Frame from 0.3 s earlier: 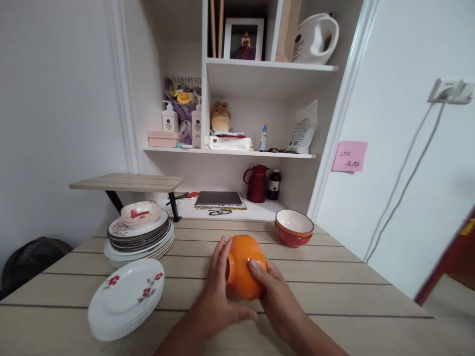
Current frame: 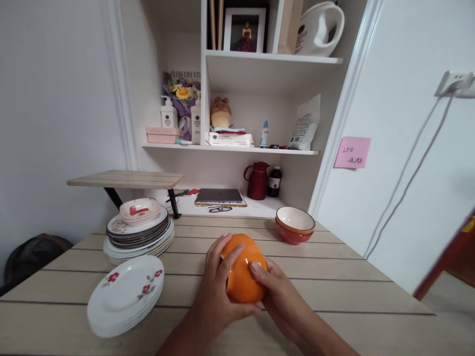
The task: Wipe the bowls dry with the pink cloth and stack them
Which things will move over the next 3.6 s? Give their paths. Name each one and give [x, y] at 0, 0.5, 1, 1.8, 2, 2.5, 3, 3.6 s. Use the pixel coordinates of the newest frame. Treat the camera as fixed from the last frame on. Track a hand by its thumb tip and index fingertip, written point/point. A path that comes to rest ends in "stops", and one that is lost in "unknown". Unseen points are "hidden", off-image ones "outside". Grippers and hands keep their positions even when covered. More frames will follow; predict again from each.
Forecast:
orange bowl with white inside: [243, 268] [232, 273] [243, 263] [236, 264] [238, 266] [236, 271] [228, 261] [235, 292]
pink cloth: [234, 261] [234, 260] [235, 261] [235, 262] [240, 267] [256, 271] [262, 247] [258, 255]
left hand: [261, 312]/[242, 247] [210, 250]/[238, 261] [253, 307]/[226, 239] [211, 255]/[242, 260] [211, 254]/[242, 262] [213, 256]/[244, 263] [200, 250]/[231, 255] [205, 260]/[244, 268]
right hand: [251, 261]/[239, 258] [226, 325]/[211, 298] [248, 265]/[238, 256] [232, 332]/[229, 294] [232, 339]/[230, 291] [258, 305]/[240, 275] [258, 259]/[253, 245] [247, 270]/[240, 266]

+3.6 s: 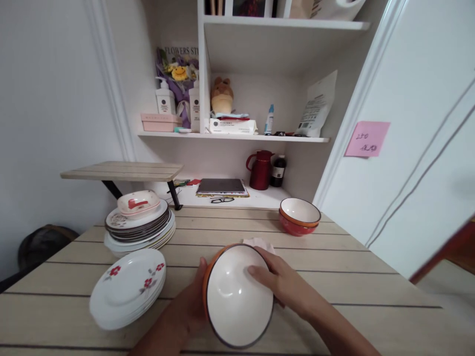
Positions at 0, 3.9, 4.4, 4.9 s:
orange bowl with white inside: [237, 295] [302, 207] stops
pink cloth: [258, 244] [258, 244] [258, 244] [250, 260]
white plate with red flowers: [128, 283] [203, 240] [275, 240] [280, 240]
left hand: [206, 256]/[246, 262] [239, 264]/[238, 254] [226, 252]/[222, 236] [240, 252]/[231, 251]
right hand: [250, 266]/[242, 260] [214, 236]/[217, 227] [274, 242]/[272, 236] [277, 239]/[276, 232]

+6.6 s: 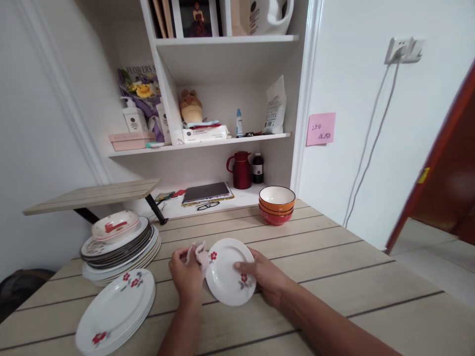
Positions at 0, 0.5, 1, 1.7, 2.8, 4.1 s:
pink cloth: [199, 256] [217, 255] [217, 251] [206, 249] [219, 247] [214, 262]
white plate with red flowers: [231, 271] [237, 275] [243, 272] [240, 258] [237, 264] [237, 264]
left hand: [194, 243]/[191, 250] [216, 242]/[222, 246] [231, 247]/[228, 247] [224, 242]/[222, 240] [226, 245]/[221, 242] [229, 258]/[228, 251]
right hand: [233, 267]/[229, 255] [237, 266]/[233, 257] [241, 258]/[239, 250] [244, 246]/[243, 233] [245, 247]/[247, 252] [243, 255]/[243, 261]

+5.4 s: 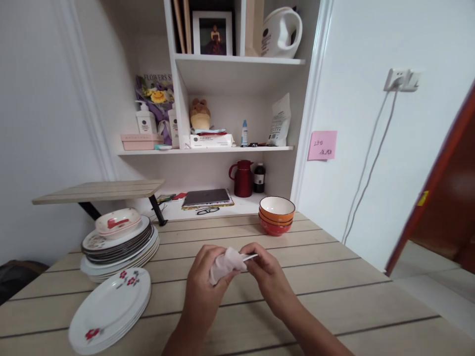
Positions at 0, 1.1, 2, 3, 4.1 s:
right hand: [245, 261]/[243, 261] [245, 260]/[236, 258] [251, 264]/[234, 249] [243, 258]/[245, 240] [249, 255]/[250, 239]

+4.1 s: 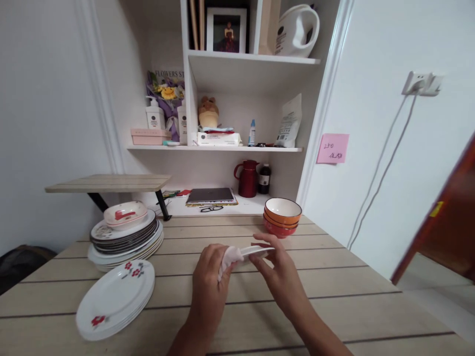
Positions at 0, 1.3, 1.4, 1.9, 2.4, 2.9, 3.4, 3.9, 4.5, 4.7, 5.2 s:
pink cloth: [229, 260] [238, 263] [238, 264] [215, 255] [235, 260] [205, 247] [196, 248] [231, 260] [232, 266] [238, 269] [249, 272]
white plate with red flowers: [252, 252] [254, 261] [255, 263] [241, 256] [252, 261] [245, 258] [236, 275] [237, 282] [240, 275] [241, 273] [243, 265]
left hand: [232, 258]/[232, 252] [226, 264]/[238, 260] [229, 265]/[238, 262] [227, 248]/[224, 245] [221, 263]/[235, 257] [215, 243]/[210, 238] [190, 239]/[187, 233] [231, 267]/[234, 248] [227, 270]/[230, 244] [228, 277]/[242, 261] [239, 284]/[255, 271]
right hand: [255, 254]/[256, 238] [253, 266]/[245, 263] [251, 266]/[246, 265] [253, 250]/[249, 245] [248, 263]/[243, 264] [252, 245]/[243, 243] [240, 260]/[236, 259] [241, 264]/[233, 260] [246, 256]/[238, 255] [247, 256]/[239, 256] [258, 244]/[241, 247]

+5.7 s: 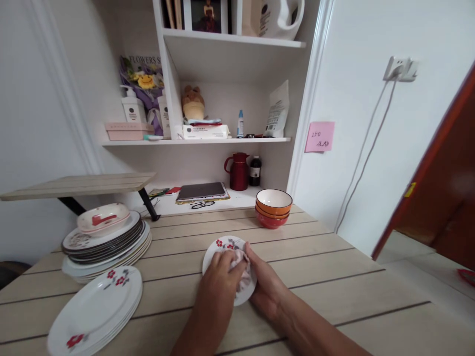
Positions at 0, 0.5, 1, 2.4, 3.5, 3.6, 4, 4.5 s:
pink cloth: [240, 269] [244, 269] [245, 271] [217, 251] [229, 256] [232, 251] [234, 254] [239, 260]
white plate with red flowers: [230, 269] [231, 262] [234, 260] [225, 284] [232, 278] [233, 272] [236, 270] [232, 266]
left hand: [233, 273]/[249, 263] [232, 278]/[247, 267] [235, 280]/[247, 267] [207, 255]/[213, 245] [225, 267]/[237, 256] [229, 273]/[245, 262] [228, 274]/[234, 245] [227, 284]/[236, 265]
right hand: [243, 243]/[227, 251] [246, 242]/[231, 249] [247, 241]/[232, 249] [235, 250]/[218, 257] [239, 247]/[225, 254] [243, 244]/[228, 250] stops

